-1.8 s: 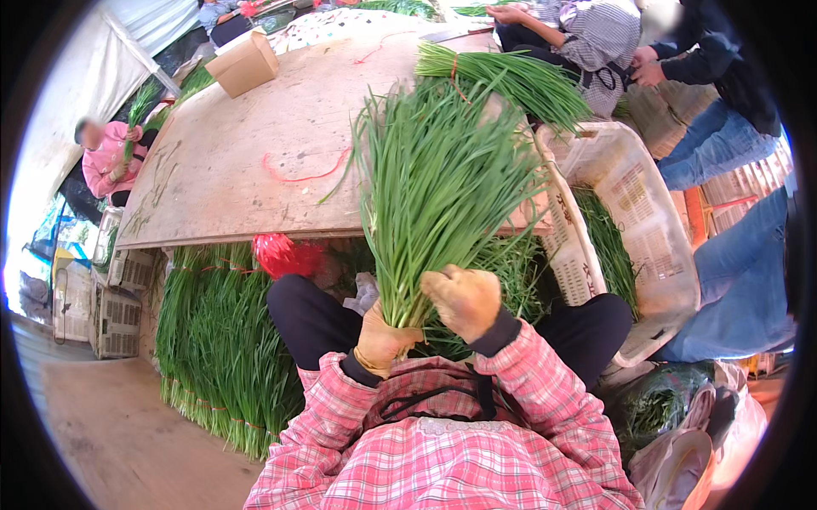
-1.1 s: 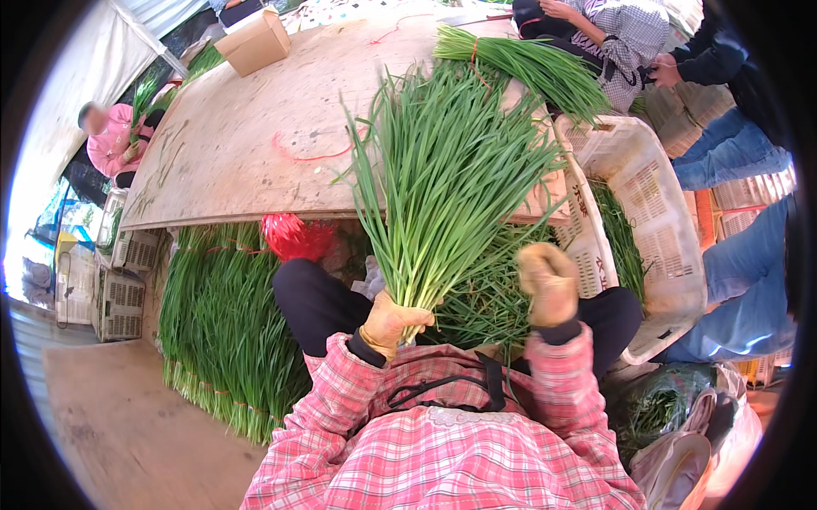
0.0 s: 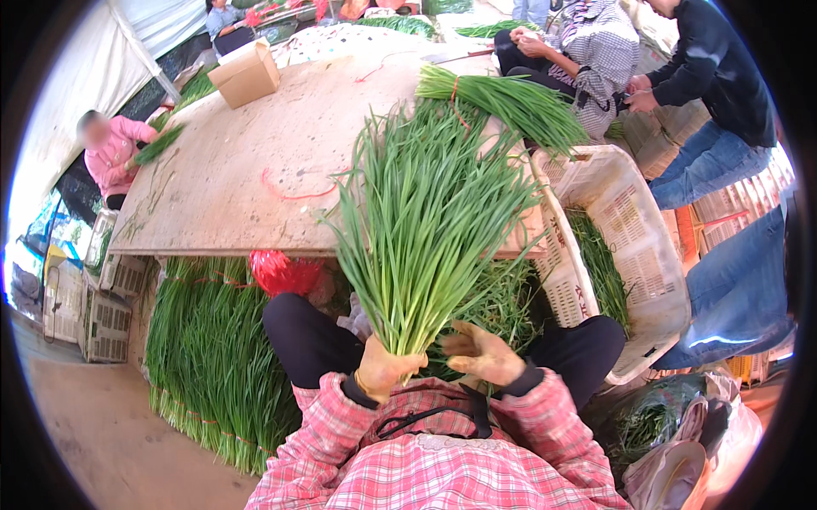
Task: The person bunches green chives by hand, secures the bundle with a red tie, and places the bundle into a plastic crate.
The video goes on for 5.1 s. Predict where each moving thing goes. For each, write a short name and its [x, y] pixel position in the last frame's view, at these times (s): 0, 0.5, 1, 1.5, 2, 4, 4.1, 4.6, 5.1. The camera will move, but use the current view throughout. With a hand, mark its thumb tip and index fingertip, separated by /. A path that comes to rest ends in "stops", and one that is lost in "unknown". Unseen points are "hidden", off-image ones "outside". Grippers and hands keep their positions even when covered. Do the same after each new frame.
bunch of green chives: [421, 236] [439, 245] [452, 253] [444, 258] [440, 253] [303, 118] [265, 97] [305, 162] [306, 167]
thin red string tie: [299, 196] [299, 196] [299, 196] [299, 196] [299, 196] [299, 196] [299, 196] [324, 208] [322, 209]
left hand: [423, 357]/[426, 331] [436, 349]/[434, 320] [444, 355]/[442, 333] [432, 359]/[434, 347] [422, 366]/[422, 351] [293, 208]/[309, 164] [255, 146]/[276, 125] [299, 214]/[301, 201] [272, 208]/[278, 207]
right hand: [450, 366]/[453, 324] [428, 328]/[428, 311] [436, 325]/[435, 310] [447, 329]/[452, 330] [507, 242]/[510, 227] [322, 163]/[336, 131] [307, 142]/[320, 116] [341, 216]/[337, 204] [341, 211]/[342, 206]

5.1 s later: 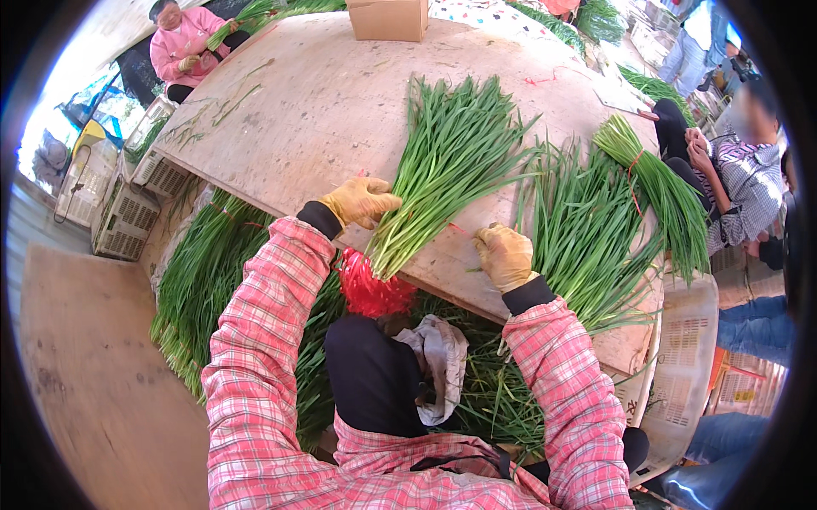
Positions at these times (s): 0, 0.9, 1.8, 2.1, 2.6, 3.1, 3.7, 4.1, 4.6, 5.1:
thin red string tie: [452, 227] [365, 185] [457, 230] stops
left hand: [393, 203]/[397, 199] [381, 222]/[378, 221] [437, 249]/[412, 189] [432, 239]/[398, 184] [431, 241]/[427, 190] [431, 245]/[429, 193] [431, 240]/[429, 192] [430, 242]/[424, 193] [432, 235]/[410, 181] [513, 305]/[489, 270]
right hand: [477, 245]/[480, 239] [438, 207]/[436, 213] [486, 329]/[488, 318] [521, 346]/[524, 342] [526, 241]/[529, 238] [438, 155]/[438, 153] [517, 241]/[514, 233] [478, 124]/[476, 126] [593, 271]/[589, 263] [582, 344]/[580, 347]

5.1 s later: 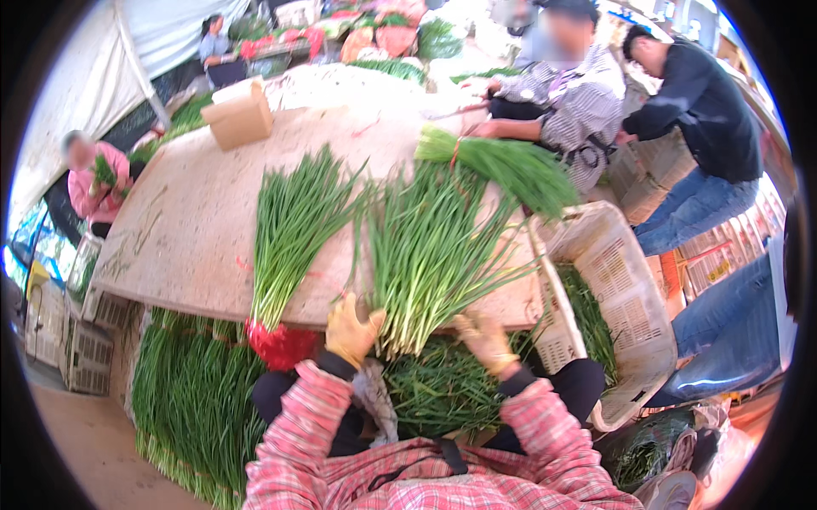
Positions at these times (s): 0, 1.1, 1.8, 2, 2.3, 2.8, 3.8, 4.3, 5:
thick bunch of green chives: [424, 255] [438, 292] [418, 334] [412, 341] [442, 316] [470, 207] [467, 162] [427, 185] [311, 311]
left hand: [379, 313]/[352, 296] [433, 357]/[444, 355] [446, 416]/[445, 399] [423, 390]/[431, 380] [458, 347]/[458, 322] [490, 249]/[491, 221] [485, 200]/[490, 167] [498, 199]/[492, 155] [241, 270]/[260, 241]
right hand: [456, 319]/[465, 323] [435, 375]/[452, 345] [428, 361]/[424, 351] [429, 381]/[427, 363] [450, 380]/[466, 334] [473, 268]/[483, 209] [457, 225]/[465, 189] [433, 237]/[463, 180] [487, 406]/[492, 400]

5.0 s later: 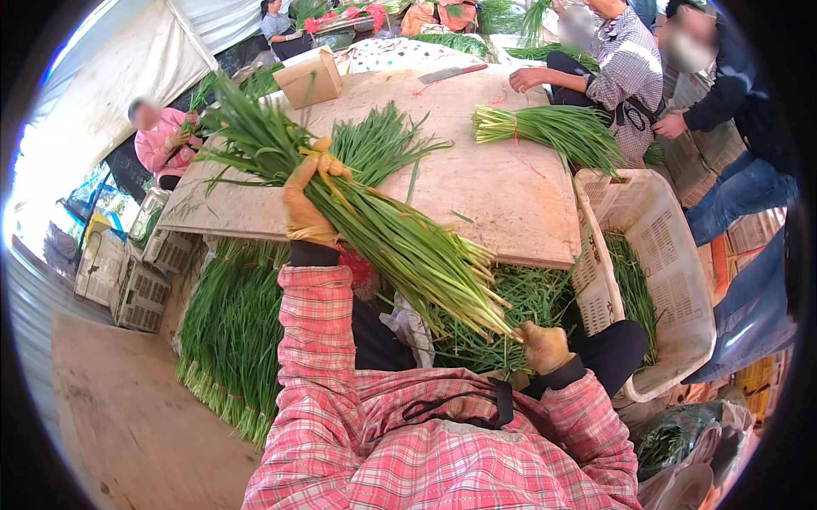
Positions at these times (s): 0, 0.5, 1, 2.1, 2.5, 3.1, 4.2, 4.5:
thick bunch of green chives: [364, 214] [378, 249] [383, 254] [379, 265] [364, 269] [369, 270] [376, 258] [384, 259]
left hand: [310, 158]/[327, 142] [314, 193]/[328, 180] [305, 202]/[318, 181] [293, 219]/[301, 202] [282, 220]/[291, 203] [280, 227]/[287, 211] [291, 216]/[299, 214] [303, 215]/[311, 198]
right hand: [518, 337]/[525, 333] [510, 258]/[493, 266] [501, 292]/[512, 262] [604, 268]/[595, 277] [470, 296]/[477, 263] [471, 290]/[473, 286] [505, 306]/[512, 297] [481, 275]/[488, 266]

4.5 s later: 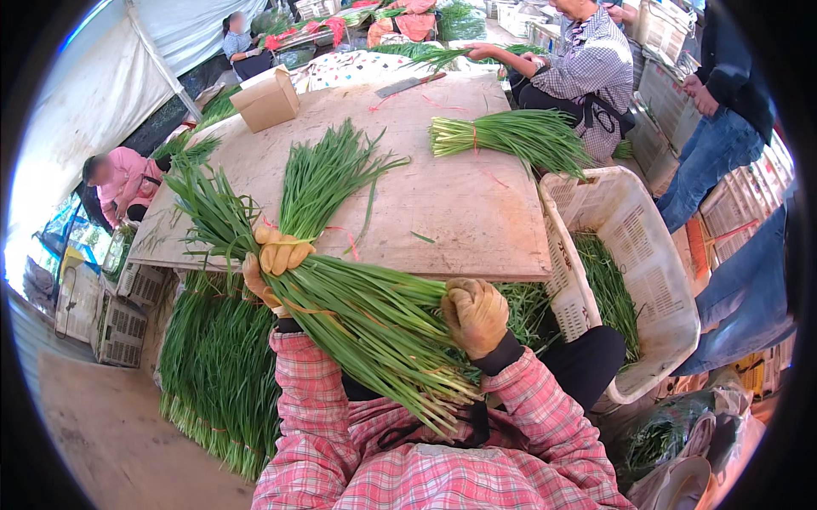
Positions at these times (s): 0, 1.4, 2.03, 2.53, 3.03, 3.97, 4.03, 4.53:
thick bunch of green chives: [338, 300] [344, 308] [332, 310] [322, 302] [321, 290] [356, 271] [355, 268] [340, 281]
left hand: [251, 261]/[257, 242] [240, 243]/[245, 248] [241, 236]/[253, 215] [226, 237]/[234, 211] [218, 226]/[229, 196] [284, 179]/[305, 164] [278, 179]/[299, 161] [256, 201]/[276, 179]
right hand: [444, 303]/[451, 293] [452, 313]/[444, 308] [548, 280]/[541, 275] [446, 315]/[443, 297] [434, 303]/[433, 290] [497, 322]/[502, 320] [518, 325]/[524, 325] [515, 287]/[509, 294]

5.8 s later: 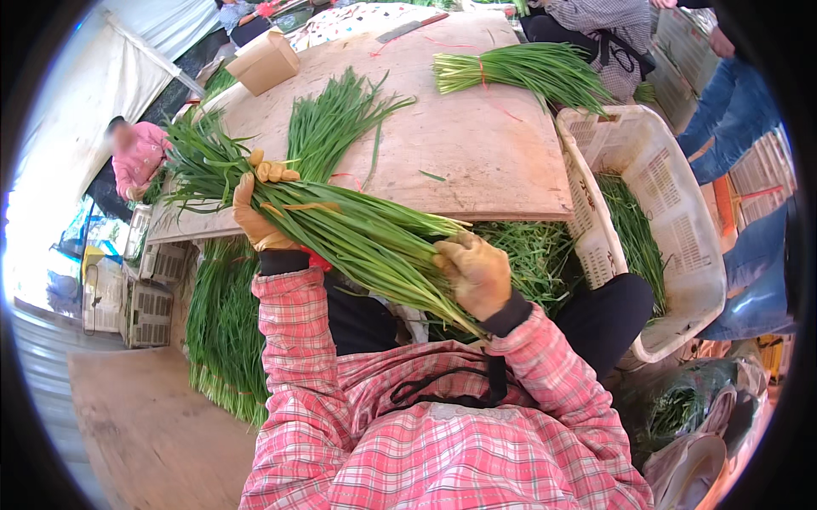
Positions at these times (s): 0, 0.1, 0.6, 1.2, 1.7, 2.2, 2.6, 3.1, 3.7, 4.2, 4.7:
thick bunch of green chives: [334, 227] [335, 236] [313, 244] [314, 247] [309, 237] [342, 199] [345, 196] [322, 180] [335, 190] [331, 186] [305, 184]
left hand: [247, 177]/[260, 152] [249, 185]/[261, 160] [220, 206]/[227, 181] [214, 208]/[219, 186] [221, 192]/[232, 166] [299, 138]/[319, 127] [293, 127]/[306, 119] [243, 136]/[258, 128] [269, 130]/[282, 124] [256, 133]/[269, 128] [233, 131]/[244, 124]
right hand: [435, 262]/[438, 247] [453, 257]/[458, 247] [515, 276]/[524, 263] [522, 282]/[531, 266] [518, 275]/[524, 270] [469, 266]/[471, 259] [547, 244]/[557, 253] [520, 264]/[523, 266] [471, 221]/[480, 222] [489, 238]/[504, 221] [506, 258]/[514, 234]

